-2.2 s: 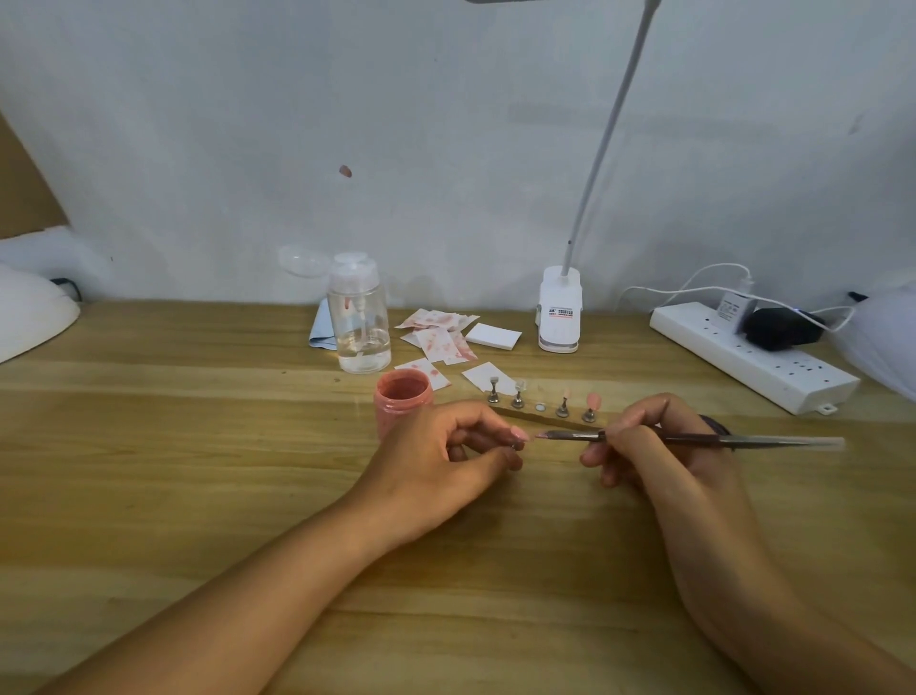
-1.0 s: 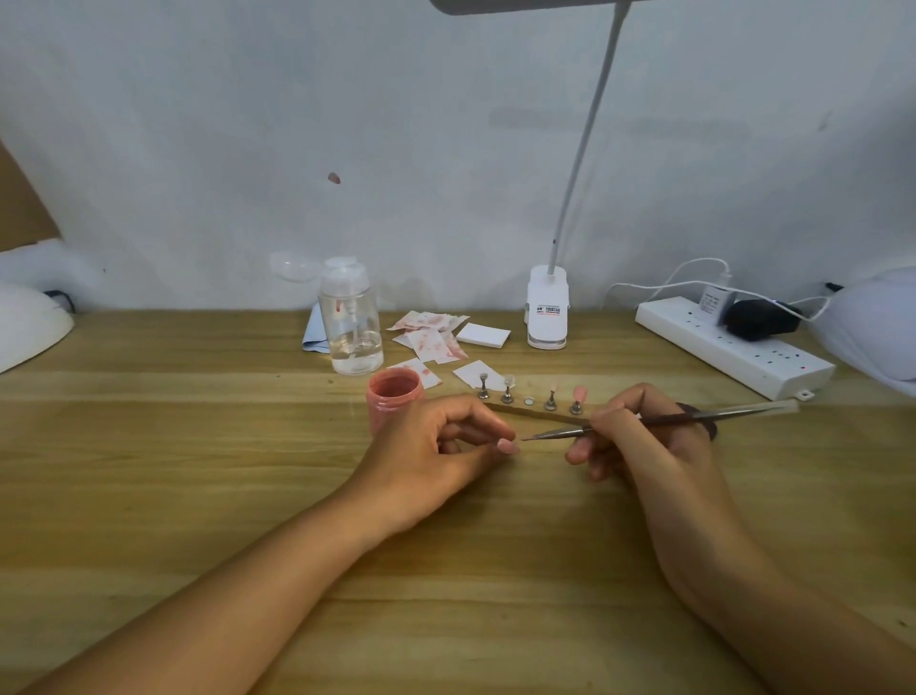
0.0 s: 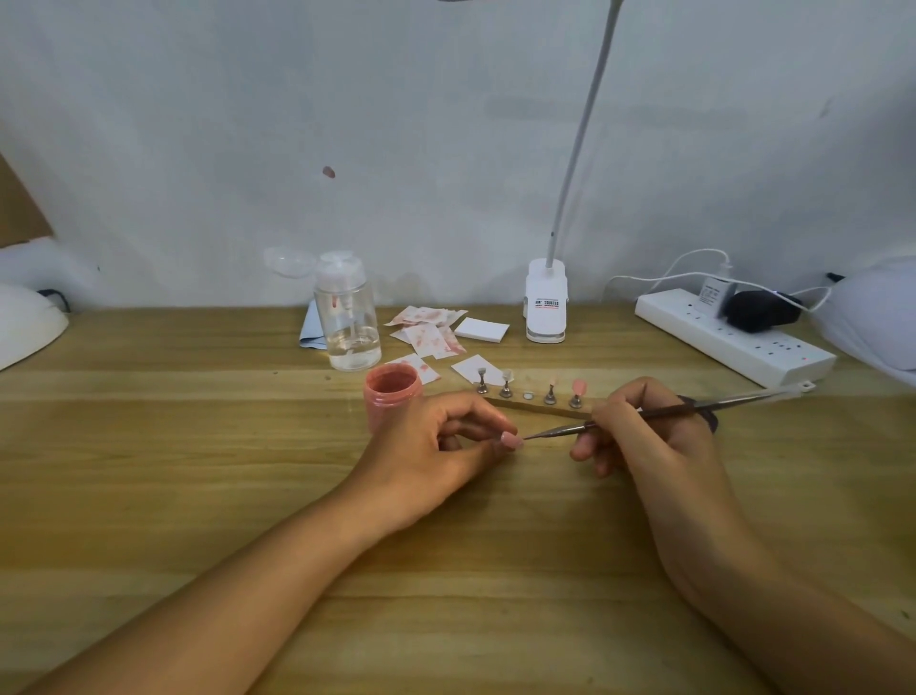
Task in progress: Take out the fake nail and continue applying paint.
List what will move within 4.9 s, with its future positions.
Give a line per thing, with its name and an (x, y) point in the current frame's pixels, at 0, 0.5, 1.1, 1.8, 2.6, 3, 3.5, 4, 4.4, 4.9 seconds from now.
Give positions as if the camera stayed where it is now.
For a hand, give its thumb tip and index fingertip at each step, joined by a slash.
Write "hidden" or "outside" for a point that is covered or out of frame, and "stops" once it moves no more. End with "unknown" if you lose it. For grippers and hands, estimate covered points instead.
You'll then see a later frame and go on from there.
thin nail art brush: (661, 413) (654, 415) (659, 416) (673, 417) (687, 415) (699, 418) (675, 419) (631, 439) (624, 447) (617, 461)
pink fake nail on metal stand: (510, 441) (509, 445) (511, 445) (518, 432) (522, 434) (518, 433) (521, 437) (526, 416) (539, 419) (546, 439)
left hand: (519, 442)/(517, 435) (517, 446)/(516, 437) (525, 447)/(522, 438) (522, 448)/(526, 436) (523, 450)/(526, 442) (521, 440)/(528, 431) (526, 445)/(531, 439) (513, 426)/(533, 415) (535, 429)/(529, 402) (539, 445)/(550, 417)
right hand: (594, 400)/(594, 424) (586, 396)/(587, 424) (588, 404)/(590, 425) (601, 404)/(603, 417) (612, 401)/(612, 415) (623, 385)/(610, 384) (596, 418)/(602, 430) (564, 438)/(577, 404) (534, 451)/(576, 409) (543, 457)/(594, 435)

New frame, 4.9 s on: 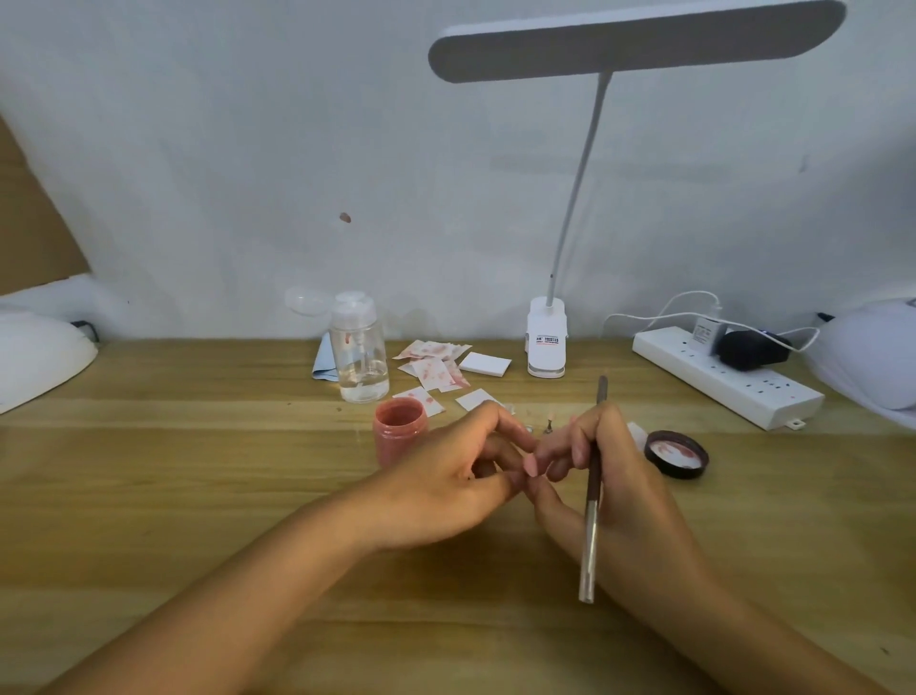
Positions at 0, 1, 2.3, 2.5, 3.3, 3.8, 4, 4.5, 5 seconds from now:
thin nail art brush: (594, 489) (644, 441) (609, 460) (618, 457) (621, 454) (620, 453) (613, 456) (595, 461) (589, 461)
pink fake nail on metal stand: (531, 467) (585, 422) (555, 455) (560, 447) (555, 434) (566, 444) (562, 450) (556, 463) (557, 469)
translucent fake nail on metal stand: hidden (532, 456) (531, 475) (531, 470) (531, 466) (531, 463) (531, 469) stops
wooden nail stand holder strip: hidden (553, 463) (551, 482) (552, 481) (554, 479) (554, 479) (554, 481) (548, 482) (546, 482)
left hand: (525, 473)/(536, 447) (531, 469)/(526, 450) (536, 500)/(527, 474) (543, 493)/(537, 453) (552, 442)/(557, 439) (541, 468)/(540, 424) (540, 490)/(531, 435) (543, 494)/(539, 443) (545, 492)/(537, 441)
right hand: (528, 485)/(572, 464) (582, 439)/(631, 426) (562, 469)/(589, 447) (562, 461)/(594, 444) (555, 450)/(599, 436) (566, 458)/(605, 437) (561, 468)/(596, 443) (559, 485)/(577, 455) (554, 494)/(573, 457)

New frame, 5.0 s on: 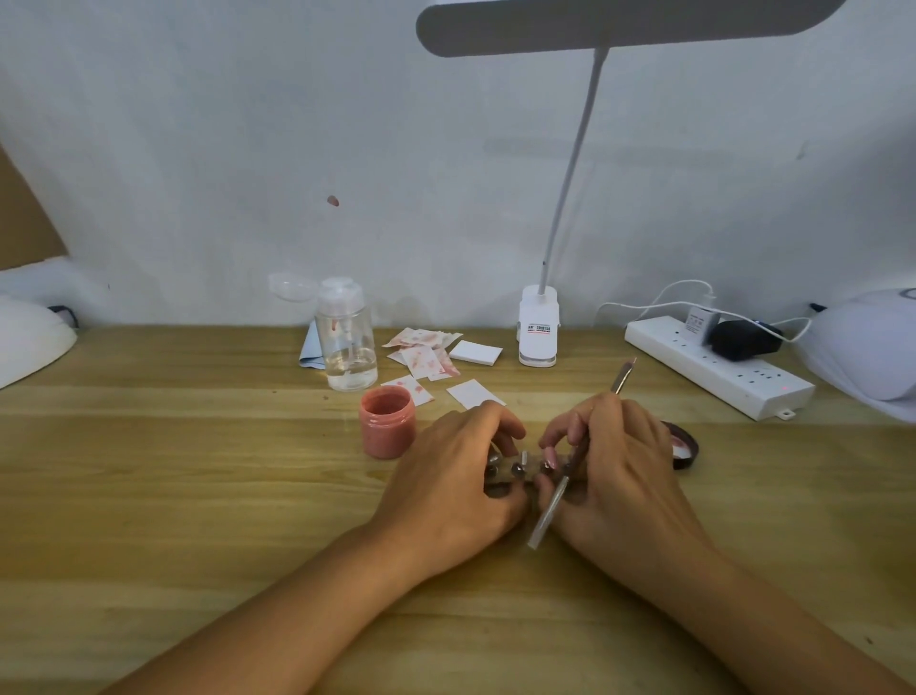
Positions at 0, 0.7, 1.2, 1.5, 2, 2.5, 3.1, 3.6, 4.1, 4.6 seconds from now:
thin nail art brush: (581, 453) (587, 454) (604, 442) (599, 447) (599, 462) (678, 442) (640, 471) (644, 458) (654, 463) (639, 461)
pink fake nail on metal stand: (548, 461) (534, 438) (525, 424) stops
translucent fake nail on metal stand: (520, 464) (536, 449) (553, 441) (552, 446) (513, 445) stops
wooden nail stand holder strip: (537, 474) (528, 461) (525, 440) stops
left hand: (536, 484)/(528, 433) (515, 466)/(514, 422) (505, 433)/(499, 387) (534, 452)/(538, 411) (515, 454)/(516, 449) stops
right hand: (545, 486)/(565, 450) (541, 467)/(570, 447) (545, 463)/(585, 431) (541, 467)/(581, 434) (540, 439)/(567, 438) (590, 418)/(581, 424) (547, 453)/(553, 450) (561, 436)/(564, 446) (564, 446)/(569, 455) (555, 444)/(558, 448)

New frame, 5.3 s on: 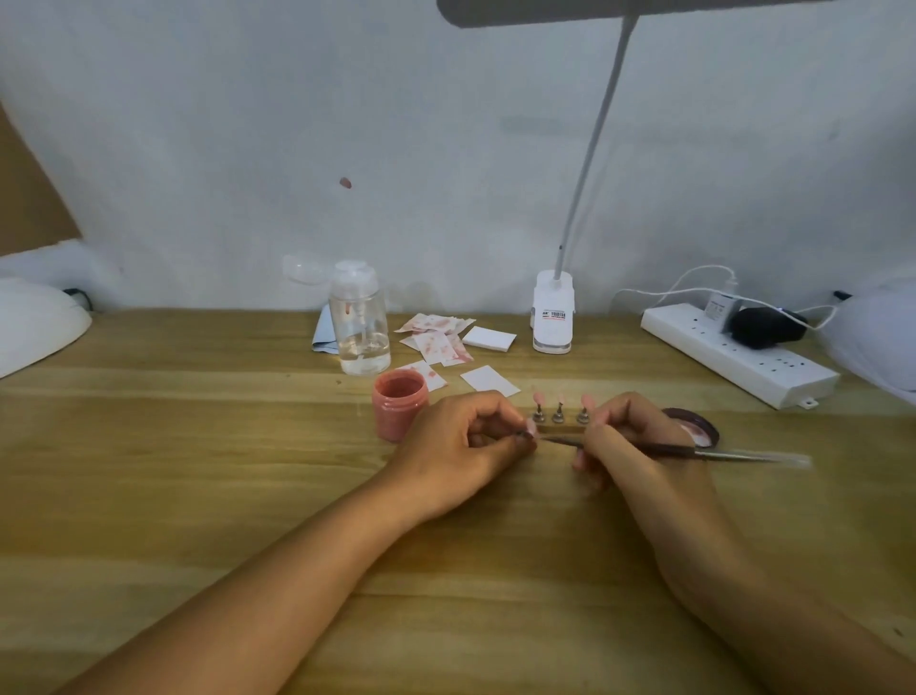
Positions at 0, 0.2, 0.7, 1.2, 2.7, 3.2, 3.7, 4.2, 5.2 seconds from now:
thin nail art brush: (676, 451) (669, 445) (673, 431) (666, 436) (664, 437) (674, 435) (678, 438) (672, 437) (657, 442)
translucent fake nail on metal stand: (528, 430) (527, 430) (528, 435) (530, 440) (526, 452) (531, 452) (532, 456) (527, 453) (525, 446)
left hand: (533, 441)/(532, 432) (534, 439)/(533, 431) (532, 449)/(530, 438) (533, 455)/(529, 447) (538, 458)/(531, 450) (540, 456)/(531, 450) (543, 460)/(533, 455) (539, 456)/(531, 452) (532, 458)/(526, 452)
right hand: (581, 422)/(581, 432) (585, 416)/(585, 427) (593, 399)/(605, 426) (584, 410)/(599, 433) (581, 423)/(595, 444) (591, 418)/(603, 438) (590, 414)/(599, 435) (588, 416)/(601, 437) (575, 422)/(589, 443)

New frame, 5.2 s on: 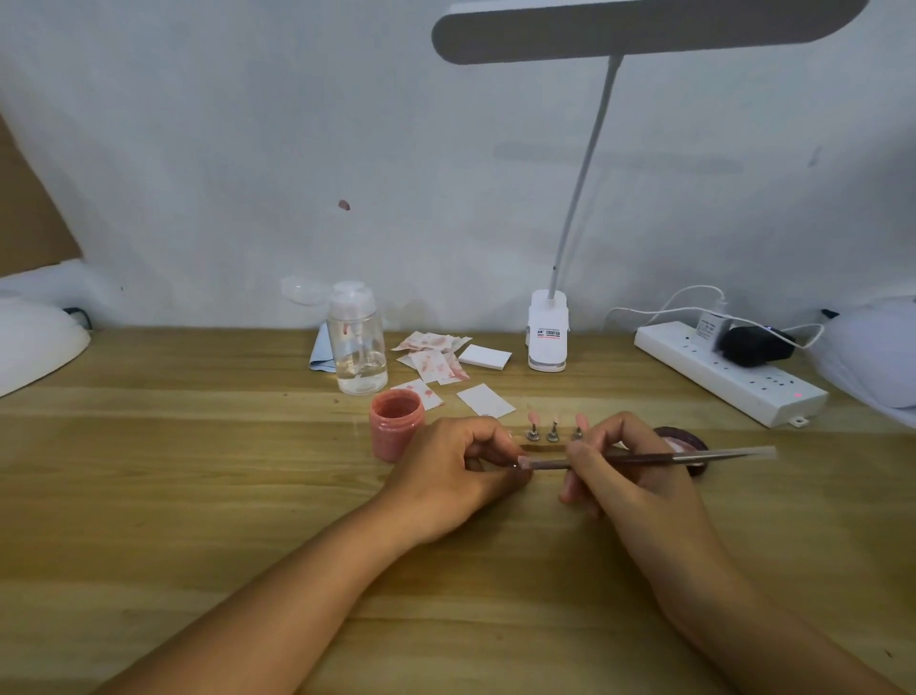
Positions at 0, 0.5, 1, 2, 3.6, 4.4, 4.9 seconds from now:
thin nail art brush: (648, 459) (667, 455) (651, 456) (685, 451) (678, 459) (613, 497) (598, 503)
pink fake nail on metal stand: (532, 427) (532, 427) (532, 427) (532, 427) (532, 427) (566, 457) (567, 462)
translucent fake nail on metal stand: (521, 463) (521, 461) (521, 460) (521, 453) (596, 418) (553, 457) (550, 468)
wooden nail stand holder strip: (534, 446) (534, 446) (534, 446) (534, 446) (534, 446) (541, 470) (542, 474)
left hand: (528, 475)/(522, 468) (528, 477)/(523, 469) (531, 473)/(528, 467) (531, 464)/(530, 457) (507, 426)/(497, 397) (540, 497)/(537, 437) (535, 500)/(535, 457)
right hand: (569, 439)/(583, 460) (586, 423)/(603, 452) (574, 431)/(586, 454) (602, 419)/(612, 442) (577, 423)/(616, 391) (550, 483)/(550, 428) (554, 483)/(547, 438)

